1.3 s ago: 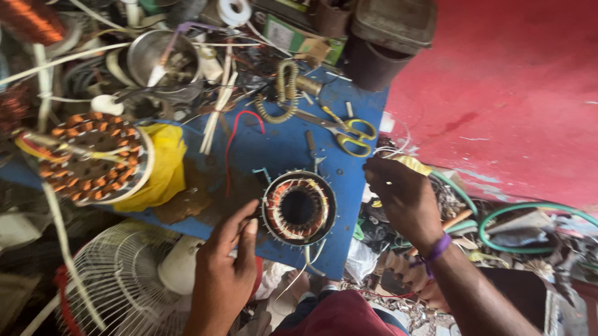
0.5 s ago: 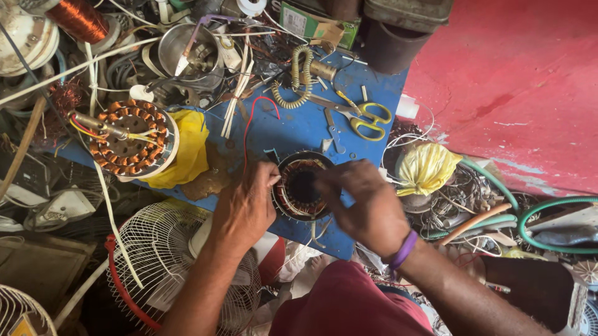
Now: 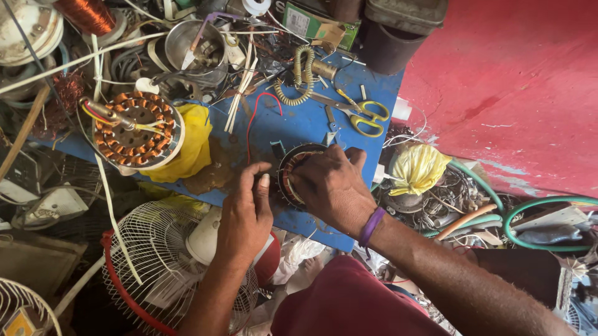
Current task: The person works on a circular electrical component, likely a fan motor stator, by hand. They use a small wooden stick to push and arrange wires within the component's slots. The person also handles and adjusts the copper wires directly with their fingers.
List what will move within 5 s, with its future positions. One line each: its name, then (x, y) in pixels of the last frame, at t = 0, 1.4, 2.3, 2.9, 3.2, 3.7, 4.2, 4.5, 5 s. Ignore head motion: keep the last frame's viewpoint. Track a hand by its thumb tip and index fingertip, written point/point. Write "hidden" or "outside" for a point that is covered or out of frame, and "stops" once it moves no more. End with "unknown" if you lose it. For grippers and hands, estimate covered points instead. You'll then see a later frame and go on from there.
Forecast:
left hand: (266, 179)/(265, 163) (277, 188)/(280, 173) (276, 192)/(276, 176) (272, 191)/(273, 175) (278, 183)/(277, 162) (278, 174)/(280, 165) (277, 197)/(277, 186) (276, 204)/(273, 187) (279, 208)/(278, 189)
right hand: (298, 183)/(298, 179) (309, 192)/(300, 186) (291, 186)/(295, 179) (293, 183)/(290, 172) (297, 184)/(301, 181) (303, 188)/(297, 179) (311, 204)/(309, 187) (318, 196)/(312, 174) (304, 197)/(305, 162)

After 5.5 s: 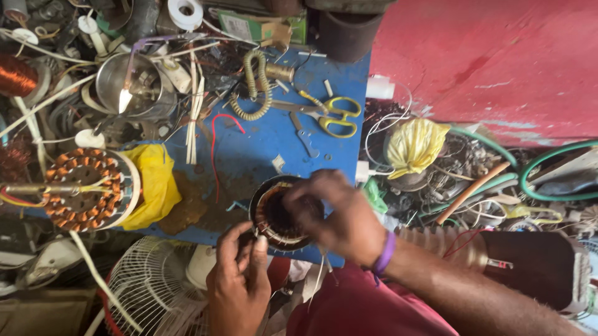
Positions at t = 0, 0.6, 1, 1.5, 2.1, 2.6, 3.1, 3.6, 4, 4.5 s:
small flat wooden stick: (295, 120) (317, 138) (336, 154) hidden hidden hidden (258, 207) stops
left hand: (263, 242)/(248, 223) (255, 226)/(250, 197) (264, 230)/(263, 209) (269, 221)/(240, 199) (271, 218)/(251, 196) (266, 225)/(236, 194) (258, 229)/(224, 208) (256, 231)/(225, 211) stops
right hand: (293, 212)/(292, 197) (306, 146)/(307, 128) (349, 164)/(343, 177) (323, 218)/(313, 195) (329, 217)/(315, 194) (283, 218)/(278, 207) (275, 209)/(262, 203) stops

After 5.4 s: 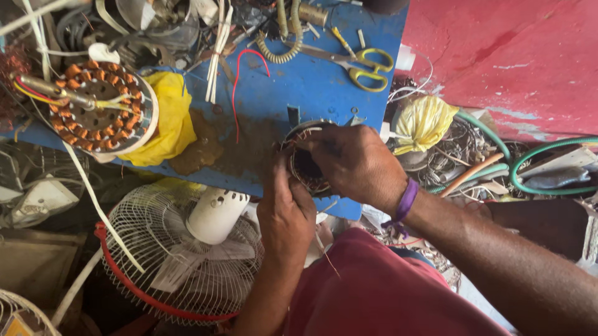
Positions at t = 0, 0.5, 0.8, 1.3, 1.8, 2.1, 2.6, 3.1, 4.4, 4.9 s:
small flat wooden stick: (303, 145) (305, 151) (302, 149) (302, 168) (302, 144) stops
left hand: (292, 177)/(279, 148) (290, 177)/(286, 146) (290, 175)/(284, 146) (280, 170)/(268, 152) (284, 175)/(279, 145) (285, 172)/(281, 145) (287, 171)/(282, 143) (284, 172)/(283, 142) (288, 172)/(282, 144) (282, 172)/(283, 143)
right hand: (313, 148)/(302, 143) (306, 155)/(303, 149) (308, 153)/(307, 151) (310, 169)/(303, 166) (308, 143)/(307, 153) (302, 142)/(307, 156) (303, 143)/(303, 150) (304, 149)/(318, 150) (307, 146)/(307, 152) (304, 148)/(317, 155)

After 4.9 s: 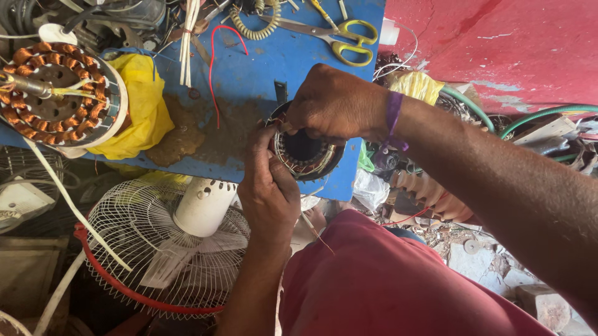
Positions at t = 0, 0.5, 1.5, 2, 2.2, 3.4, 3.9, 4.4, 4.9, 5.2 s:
round motor stator in dark housing: (306, 141) (303, 141) (304, 140) (310, 140) (309, 142) (308, 144) (307, 145) (306, 142) (327, 141) (332, 135)
small flat wooden stick: (288, 127) (292, 121) (286, 124) (285, 128) (285, 129) hidden (289, 129) (329, 105) (363, 84) (354, 79)
left hand: (269, 156)/(268, 124) (266, 157)/(266, 122) (267, 153)/(265, 120) (266, 150)/(270, 120) (261, 150)/(242, 116) (265, 151)/(270, 123) (266, 151)/(271, 122) (254, 146)/(264, 124) (290, 121)/(285, 109) (271, 129)/(275, 108)
right hand: (291, 128)/(306, 136) (308, 117)/(305, 126) (290, 131)/(289, 128) (289, 130)/(303, 138) (291, 144)/(301, 136) (289, 131)/(288, 146) (289, 128)/(286, 127) (288, 121)/(278, 125) (365, 83)/(357, 82) (355, 66)/(349, 38)

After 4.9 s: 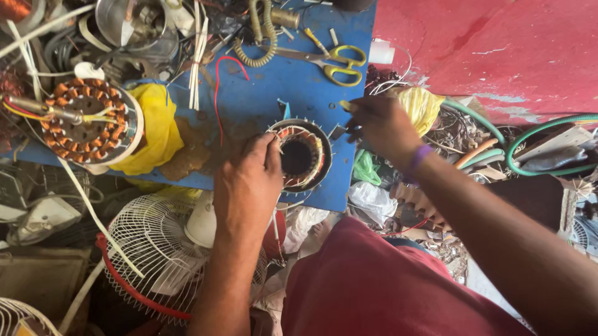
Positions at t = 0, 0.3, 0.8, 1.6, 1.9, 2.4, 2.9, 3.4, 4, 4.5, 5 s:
round motor stator in dark housing: (297, 156) (309, 150) (307, 146) (307, 146) (307, 146) (307, 146) (307, 146) (307, 146) (307, 146) (307, 146) (298, 138)
small flat wooden stick: (347, 106) (330, 102) (302, 95) stops
thin white binding thread: hidden (276, 137) (232, 151) (301, 159) (298, 161) (291, 158) hidden hidden (306, 140) (307, 138) hidden
left hand: (276, 139)/(272, 130) (262, 147)/(265, 129) (166, 128)/(166, 150) (242, 172)/(234, 140) (256, 175)/(247, 142) (239, 172)/(250, 168) (254, 134)/(260, 129) (279, 161)/(270, 155) (280, 161)/(274, 154) (257, 133)/(272, 120) (246, 164)/(242, 156)
right hand: (348, 105)/(343, 104) (336, 91)/(332, 67) (333, 132)/(326, 115) (323, 179)/(322, 171) (380, 111)/(363, 110) (338, 154)/(333, 118) (335, 132)/(327, 90) (322, 147)/(303, 120) (365, 83)/(386, 57) (335, 141)/(333, 115) (296, 151)/(279, 132)

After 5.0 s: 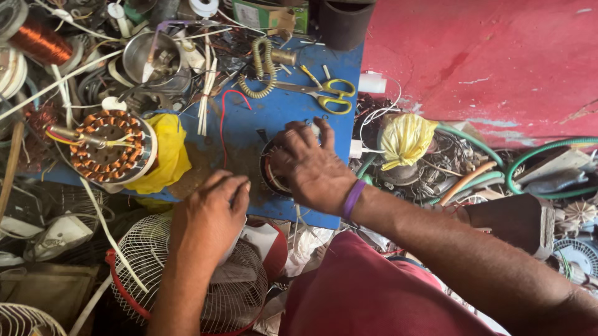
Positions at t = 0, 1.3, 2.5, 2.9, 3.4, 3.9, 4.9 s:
thin white binding thread: hidden hidden (196, 181) (259, 176) (252, 175) (254, 173) hidden
left hand: (244, 187)/(241, 180) (255, 199)/(252, 191) (198, 33)/(223, 28) (266, 187)/(259, 170) (273, 187)/(240, 167) (277, 185)/(245, 165) (276, 186)/(247, 167)
right hand: (289, 176)/(274, 159) (292, 181)/(282, 173) (299, 191)/(284, 182) (300, 189)/(276, 183) (301, 182)/(291, 171) (290, 171)/(282, 163) (276, 142)/(283, 165)

